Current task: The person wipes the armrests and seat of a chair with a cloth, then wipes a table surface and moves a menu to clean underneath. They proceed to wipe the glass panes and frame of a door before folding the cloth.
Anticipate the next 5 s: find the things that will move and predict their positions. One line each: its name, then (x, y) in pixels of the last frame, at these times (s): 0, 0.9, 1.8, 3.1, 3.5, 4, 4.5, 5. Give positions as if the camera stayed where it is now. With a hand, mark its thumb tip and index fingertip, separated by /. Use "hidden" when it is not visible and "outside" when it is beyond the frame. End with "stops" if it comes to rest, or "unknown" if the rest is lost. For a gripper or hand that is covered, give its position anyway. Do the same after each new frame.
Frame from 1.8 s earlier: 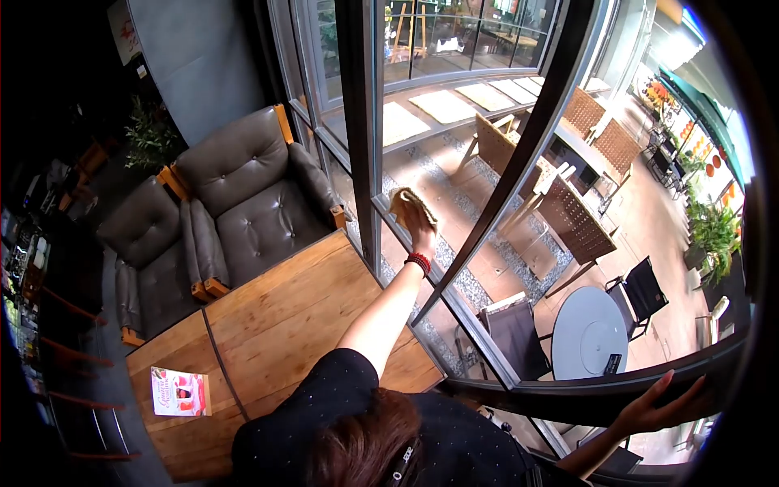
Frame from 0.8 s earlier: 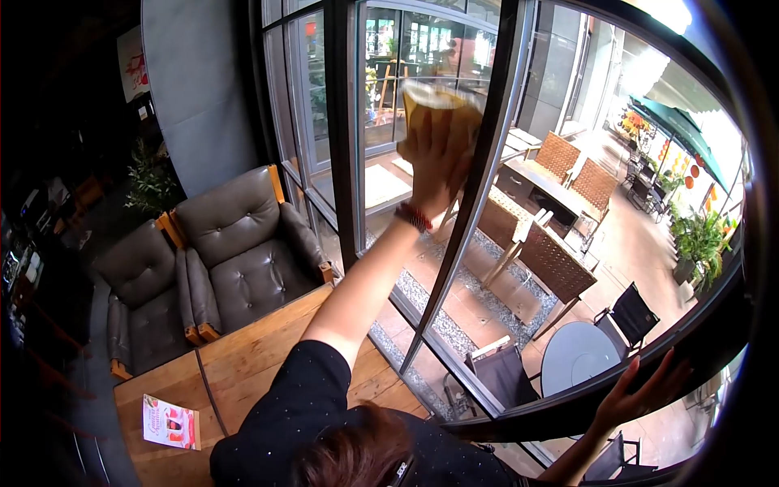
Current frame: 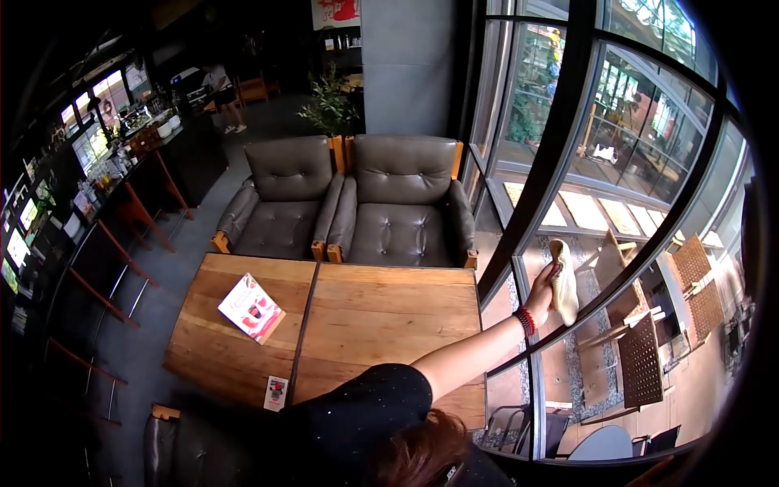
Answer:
left hand: (557, 270)/(562, 261) (586, 429)/(596, 434) outside/(633, 465) outside/(641, 485) stops

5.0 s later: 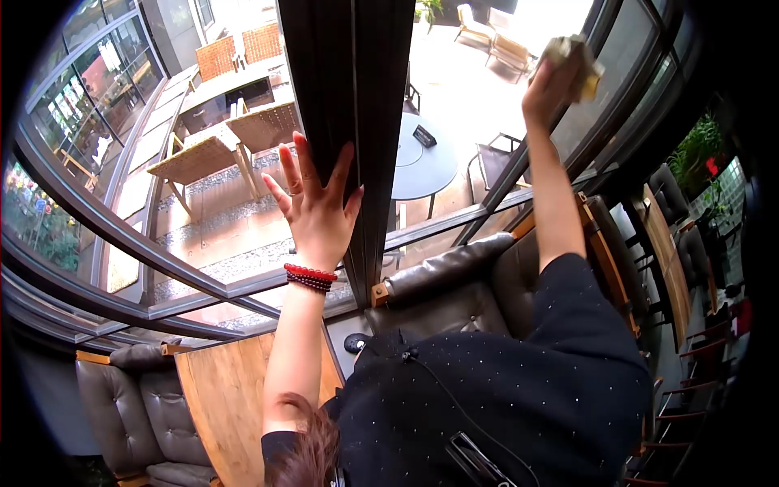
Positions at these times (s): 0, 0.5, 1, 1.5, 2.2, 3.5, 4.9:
beige cleaning cloth: (572, 67) (488, 198) (427, 222) (415, 175) outside outside (144, 95)
right hand: (542, 66)/(574, 53) (489, 178)/(499, 183) (479, 175)/(464, 171) (454, 146)/(428, 137) (429, 14)/outside (423, 3)/outside (139, 152)/(108, 140)

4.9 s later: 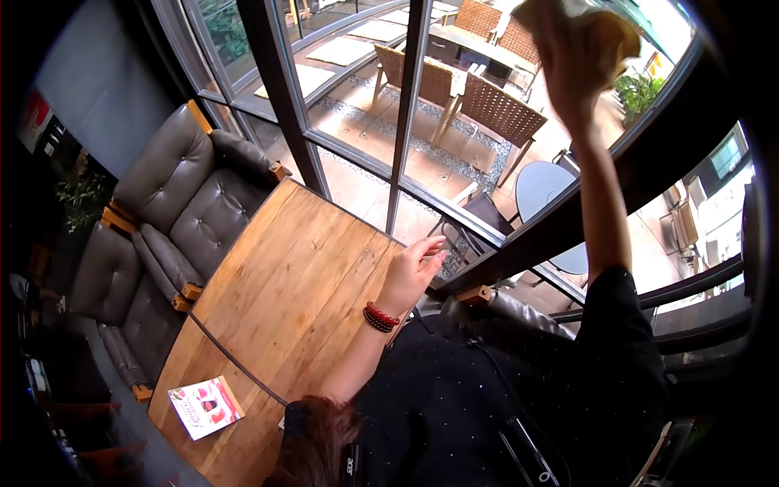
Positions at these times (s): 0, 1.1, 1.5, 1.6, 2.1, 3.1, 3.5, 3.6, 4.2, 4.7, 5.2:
beige cleaning cloth: (590, 34) (444, 182) (413, 193) (402, 192) (328, 268) (306, 363) (301, 378) (296, 379) (243, 432) (216, 478) (225, 472)
left hand: (440, 255)/(440, 239) (369, 270)/(367, 262) (348, 289)/(346, 281) (339, 297)/(338, 289) (304, 354)/(306, 345) (295, 386)/(295, 370) (287, 399)/(285, 386) (281, 400)/(279, 388) (218, 446)/(220, 434) (193, 485)/(194, 477) (207, 476)/(209, 468)
right hand: (539, 43)/(545, 15) (448, 204)/(443, 201) (403, 207)/(393, 195) (393, 206)/(384, 194) (332, 236)/(318, 251) (301, 333)/(296, 343) (293, 349)/(289, 359) (290, 354)/(286, 362) (247, 412)/(243, 421) (222, 460)/(224, 456) (229, 467)/(225, 457)

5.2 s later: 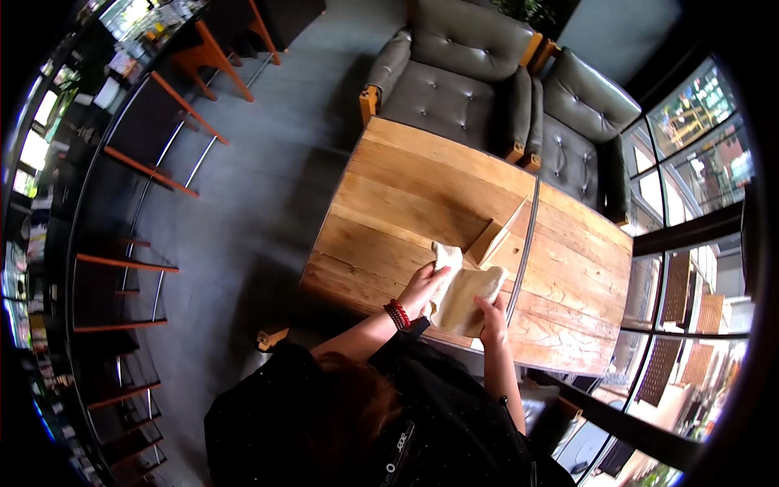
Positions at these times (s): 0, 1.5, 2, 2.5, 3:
beige cleaning cloth: (464, 292) (284, 189) (222, 154) (188, 119) (210, 56)
left hand: (448, 269)/(453, 267) (273, 204)/(274, 200) (212, 178)/(219, 170) (180, 135)/(185, 126) (204, 65)/(208, 63)
right hand: (475, 297)/(478, 285) (290, 197)/(276, 194) (240, 156)/(233, 147) (203, 118)/(195, 114) (223, 52)/(215, 53)

